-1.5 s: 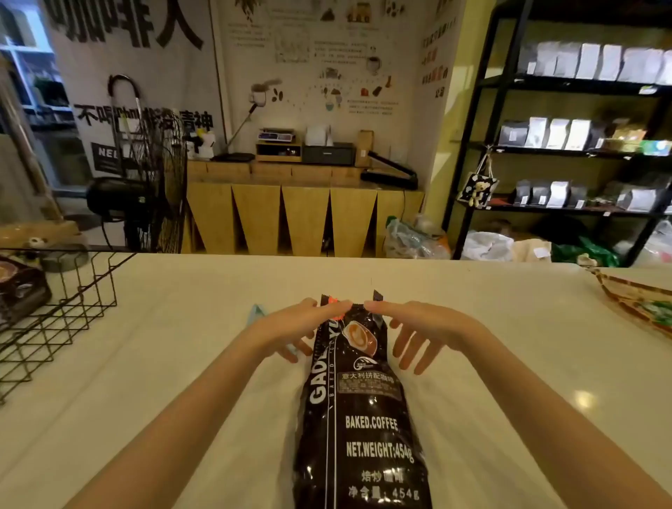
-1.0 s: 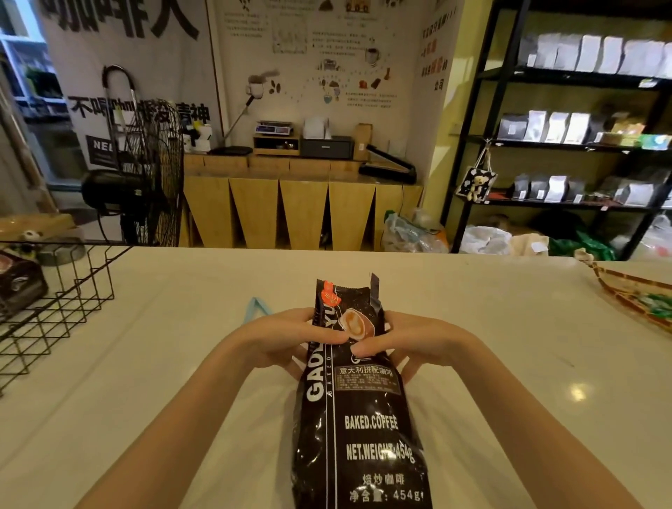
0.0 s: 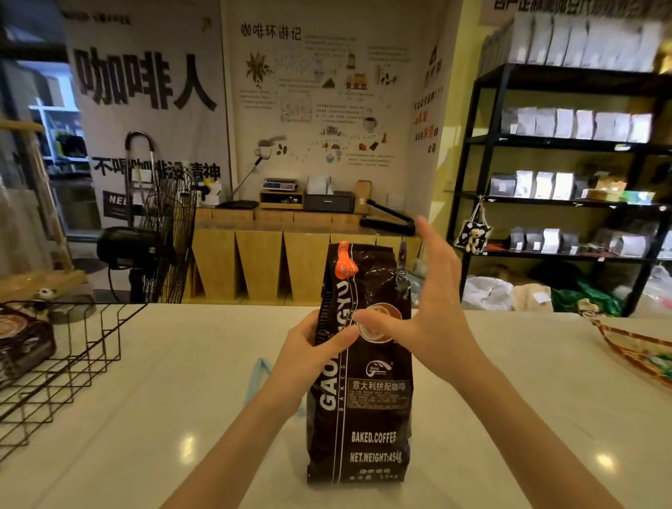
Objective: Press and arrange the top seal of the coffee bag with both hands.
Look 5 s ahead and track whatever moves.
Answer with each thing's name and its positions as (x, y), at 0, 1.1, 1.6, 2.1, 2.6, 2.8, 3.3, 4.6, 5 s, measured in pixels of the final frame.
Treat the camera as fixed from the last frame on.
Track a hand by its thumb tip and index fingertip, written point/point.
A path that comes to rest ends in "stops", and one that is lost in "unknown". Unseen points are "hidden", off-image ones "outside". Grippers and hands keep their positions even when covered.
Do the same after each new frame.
left hand: (361, 330)/(356, 310) (348, 321)/(360, 330) (341, 315)/(344, 299) (352, 309)/(348, 303) (368, 265)/(357, 259) (358, 263)/(348, 262) (417, 240)/(386, 251) (419, 235)/(405, 242) (407, 234)/(392, 244)
right hand: (350, 313)/(406, 216) (292, 289)/(330, 283) (362, 305)/(384, 274) (351, 326)/(366, 304) (357, 328)/(369, 305) (354, 331)/(365, 311) (358, 328)/(370, 311) (388, 323)/(398, 302) (384, 354)/(388, 348)

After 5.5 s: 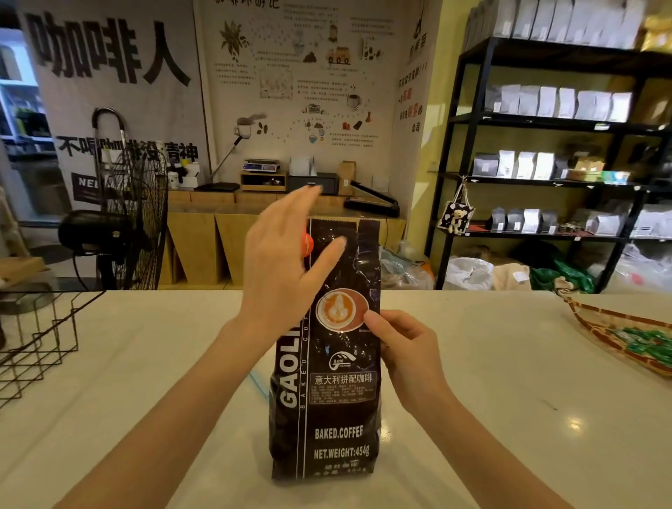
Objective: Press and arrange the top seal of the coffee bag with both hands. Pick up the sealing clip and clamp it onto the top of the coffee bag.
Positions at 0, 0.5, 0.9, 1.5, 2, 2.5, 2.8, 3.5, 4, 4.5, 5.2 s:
dark brown coffee bag: (330, 352) (325, 350) (324, 348) (324, 356) (326, 354) (323, 367) (321, 380) stops
left hand: (345, 240)/(321, 192) (308, 309)/(311, 308) (310, 292)/(299, 279) (288, 281)/(302, 292) (306, 270)/(313, 275) (306, 272)/(314, 259) (315, 298)/(307, 265) (311, 292)/(313, 286) (303, 285)/(313, 284) (296, 275)/(314, 290) (242, 332)/(255, 327)
right hand: (366, 319)/(360, 318) (358, 314)/(360, 311) (348, 309)/(348, 295) (350, 299)/(348, 294) (344, 286)/(343, 277) (348, 295)/(351, 256) (353, 301)/(347, 267) (346, 286)/(341, 281) (352, 285)/(341, 278) stops

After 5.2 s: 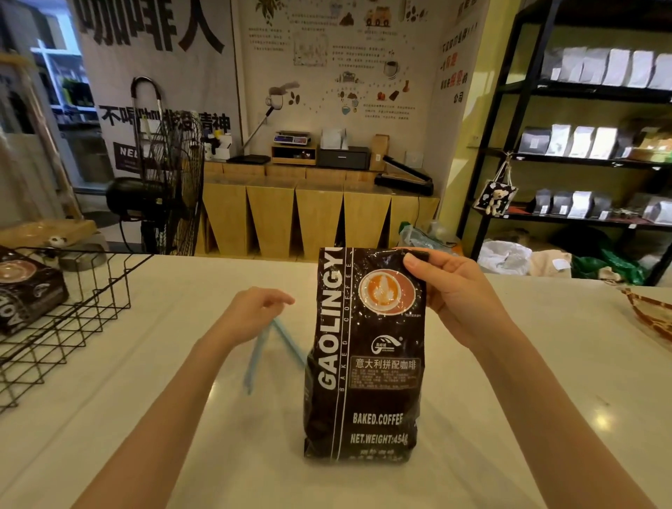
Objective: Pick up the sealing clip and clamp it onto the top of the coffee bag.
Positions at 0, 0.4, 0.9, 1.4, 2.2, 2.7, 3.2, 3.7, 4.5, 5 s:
light blue sealing clip: (261, 348) (272, 350) (285, 297) (308, 212) (217, 223) (382, 240) (384, 278) (382, 265) (386, 263) (381, 265)
left hand: (283, 301)/(295, 297) (262, 326)/(280, 319) (275, 302)/(279, 294) (268, 221)/(284, 230) (191, 206)/(187, 196) (336, 257)/(346, 240) (346, 261)/(348, 224) (342, 264)/(338, 245) (349, 264)/(344, 247) (343, 264)/(340, 243)
right hand: (403, 259)/(390, 255) (406, 260)/(390, 256) (411, 262)/(393, 256) (412, 262)/(394, 257) (408, 262)/(393, 257) (414, 262)/(395, 255) (414, 262)/(396, 258) (411, 262)/(396, 255) (413, 258)/(397, 256) (442, 237)/(400, 231)

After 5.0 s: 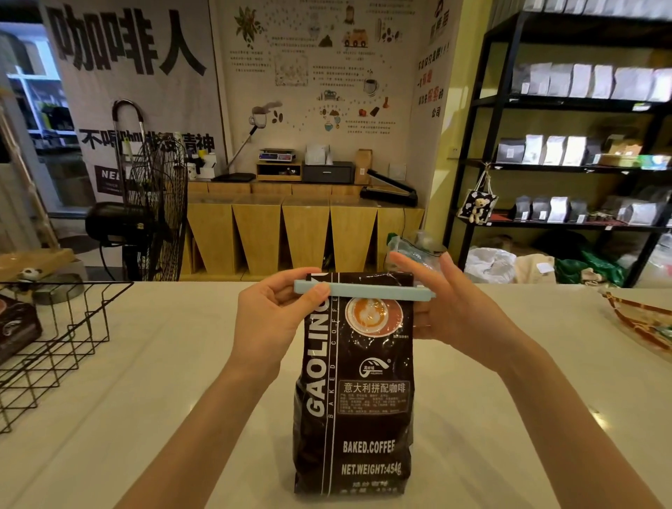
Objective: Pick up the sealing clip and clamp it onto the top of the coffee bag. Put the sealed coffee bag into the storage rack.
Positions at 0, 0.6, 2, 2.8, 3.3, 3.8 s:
dark brown coffee bag: (355, 383) (353, 384) (356, 391) (354, 389) (209, 316) outside
light blue sealing clip: (363, 291) (363, 289) (381, 292) (363, 291) (198, 208) outside
left hand: (326, 289)/(322, 267) (323, 285)/(317, 269) (412, 284)/(409, 268) (351, 358)/(331, 329) (195, 282)/(160, 263) outside
right hand: (423, 257)/(382, 252) (408, 289)/(401, 286) (413, 295)/(406, 278) (388, 350)/(375, 338) (247, 265)/(235, 286) outside

